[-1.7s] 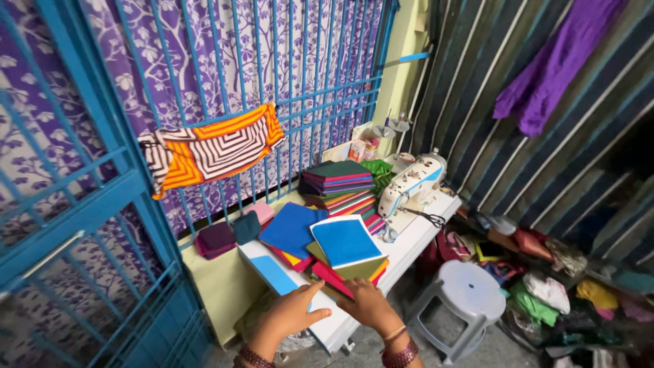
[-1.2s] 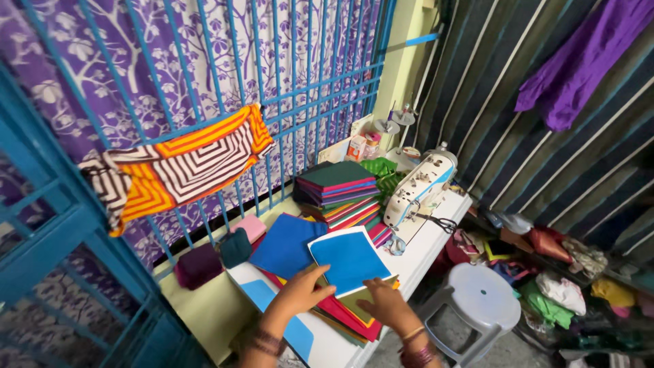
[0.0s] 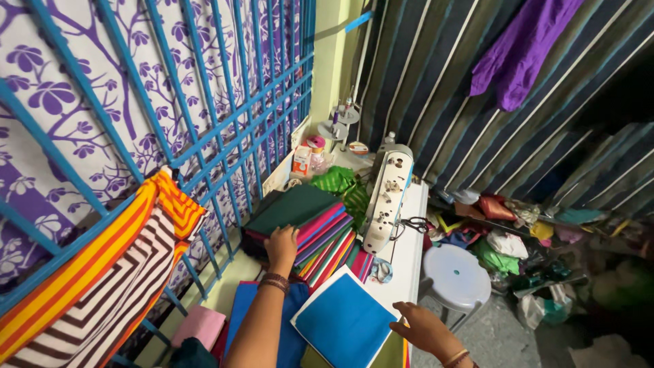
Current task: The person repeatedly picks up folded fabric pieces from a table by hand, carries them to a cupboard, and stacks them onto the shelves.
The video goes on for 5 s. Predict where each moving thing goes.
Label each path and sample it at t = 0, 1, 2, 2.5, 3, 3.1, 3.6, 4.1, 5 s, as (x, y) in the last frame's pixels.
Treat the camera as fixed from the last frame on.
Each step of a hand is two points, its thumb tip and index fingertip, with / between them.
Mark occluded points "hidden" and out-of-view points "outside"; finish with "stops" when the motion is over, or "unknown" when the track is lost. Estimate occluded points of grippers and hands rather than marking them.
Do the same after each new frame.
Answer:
dark green folded fabric: (291, 210) (341, 307) (341, 322) (341, 322) (341, 322) (341, 322) (341, 322) hidden hidden
bright pink folded fabric: (321, 220) (321, 220) (296, 212) (380, 255) outside outside outside outside hidden
left hand: (297, 231)/(293, 228) (332, 299)/(326, 299) (285, 237)/(285, 223) (330, 253)/(323, 242) outside outside outside outside unknown
right hand: (391, 326)/(394, 307) (368, 325)/(370, 307) (391, 350)/(394, 330) (420, 320)/(399, 321) (525, 366)/(490, 354) outside outside unknown

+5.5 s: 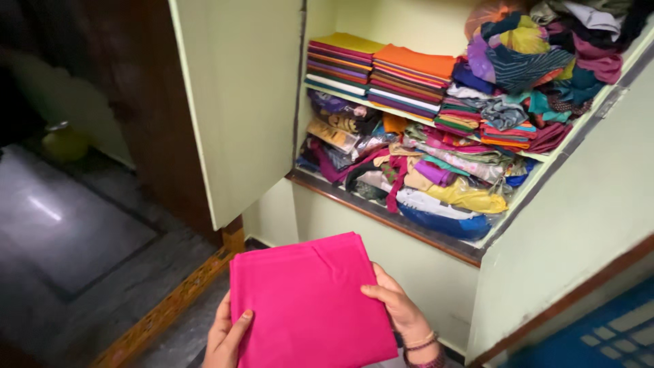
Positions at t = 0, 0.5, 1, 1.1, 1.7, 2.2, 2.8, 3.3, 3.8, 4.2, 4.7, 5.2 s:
bright pink folded fabric: (310, 304) (357, 218) (389, 180) (399, 164) (436, 71) (460, 80) (462, 84) (457, 83) stops
orange folded fabric: (415, 60) (415, 60) (415, 60) (415, 60) (415, 60) (415, 60) (415, 60) (415, 60) (425, 63) (429, 70) (433, 74) (432, 81)
left hand: (248, 312)/(241, 285) (312, 226)/(304, 204) (349, 171)/(348, 152) (358, 155)/(360, 136) (402, 59)/(407, 46) (431, 61)/(431, 63) (434, 66)/(426, 72) (434, 70)/(420, 79) (430, 61)/(427, 61) (434, 63)/(428, 63) (439, 61)/(434, 54) (433, 65)/(436, 56)
right hand: (364, 288)/(352, 262) (401, 217)/(396, 198) (430, 202)/(435, 182) (442, 193)/(451, 175) (477, 85)/(487, 71) (496, 93)/(494, 83) (502, 96)/(498, 87) (496, 92)/(494, 89) (490, 88)/(496, 87) (491, 91)/(497, 90) (488, 92)/(495, 91) (479, 93)/(486, 92)

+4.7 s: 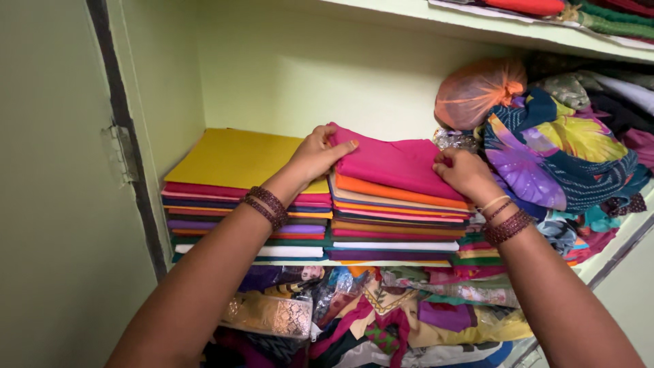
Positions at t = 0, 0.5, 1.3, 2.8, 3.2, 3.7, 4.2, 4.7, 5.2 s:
bright pink folded fabric: (393, 164) (382, 165) (270, 153) (269, 150) (270, 149) (277, 155) (204, 111) stops
orange folded fabric: (399, 193) (387, 195) (266, 186) (267, 181) (274, 188) stops
left hand: (359, 142)/(335, 125) (344, 145)/(336, 126) (212, 129)/(217, 117) (243, 124)/(239, 111) (263, 144)/(240, 122) (266, 150)/(244, 134) (254, 132)/(239, 118) (340, 354)/(327, 281) outside
right hand: (434, 168)/(438, 163) (421, 170)/(426, 166) (321, 158)/(322, 149) (295, 138)/(304, 122) (282, 149)/(289, 132) (334, 147)/(328, 142) (426, 241)/(443, 204) outside outside

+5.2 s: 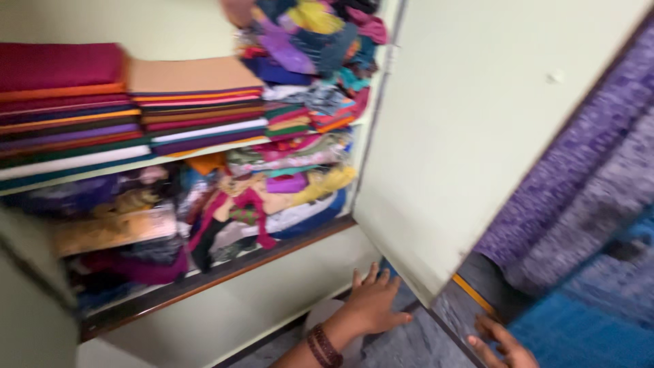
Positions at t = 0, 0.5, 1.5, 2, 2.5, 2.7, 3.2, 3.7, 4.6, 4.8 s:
left hand: (407, 321)/(394, 276) outside/(563, 359) outside outside outside outside outside outside outside outside
right hand: (469, 337)/(480, 317) outside outside outside outside outside outside outside outside outside

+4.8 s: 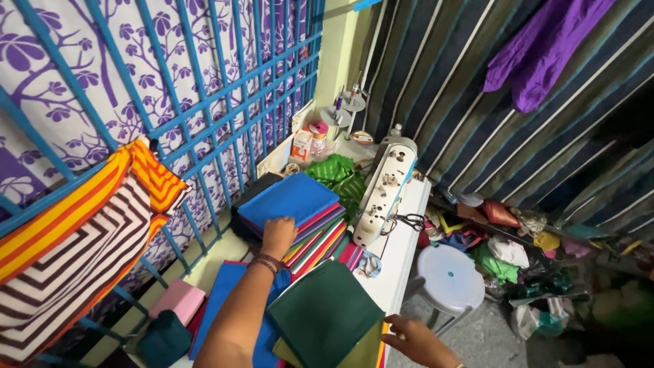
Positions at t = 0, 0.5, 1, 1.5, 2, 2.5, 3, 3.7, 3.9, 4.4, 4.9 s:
royal blue folded fabric: (289, 201) (291, 201) (306, 223) (305, 275) (339, 316) outside outside hidden hidden hidden hidden
left hand: (296, 230)/(291, 227) (286, 222)/(291, 212) (294, 252)/(301, 246) (283, 310)/(293, 295) (291, 320)/(273, 299) outside outside unknown
right hand: (384, 337)/(384, 321) (380, 339)/(383, 324) (363, 308)/(353, 312) (346, 279)/(343, 272) (381, 329)/(379, 313) outside outside unknown

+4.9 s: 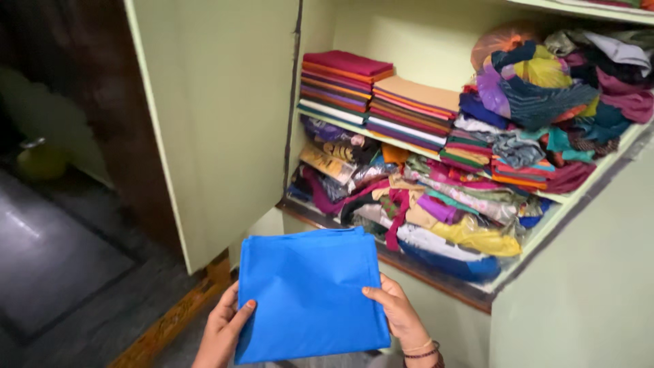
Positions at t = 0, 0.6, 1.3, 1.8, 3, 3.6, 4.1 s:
royal blue folded fabric: (311, 294) (365, 170) (397, 74) (402, 80) (397, 80) stops
left hand: (251, 303)/(249, 282) (322, 153)/(326, 142) (364, 51)/(364, 44) (375, 53)/(375, 56) (392, 77)/(385, 76) (392, 87)/(386, 76) (393, 86)/(387, 76)
right hand: (365, 291)/(356, 275) (406, 183)/(402, 175) (432, 80)/(441, 72) (428, 85)/(433, 75) (422, 82)/(437, 70) (401, 87)/(415, 84) (401, 87)/(416, 84)

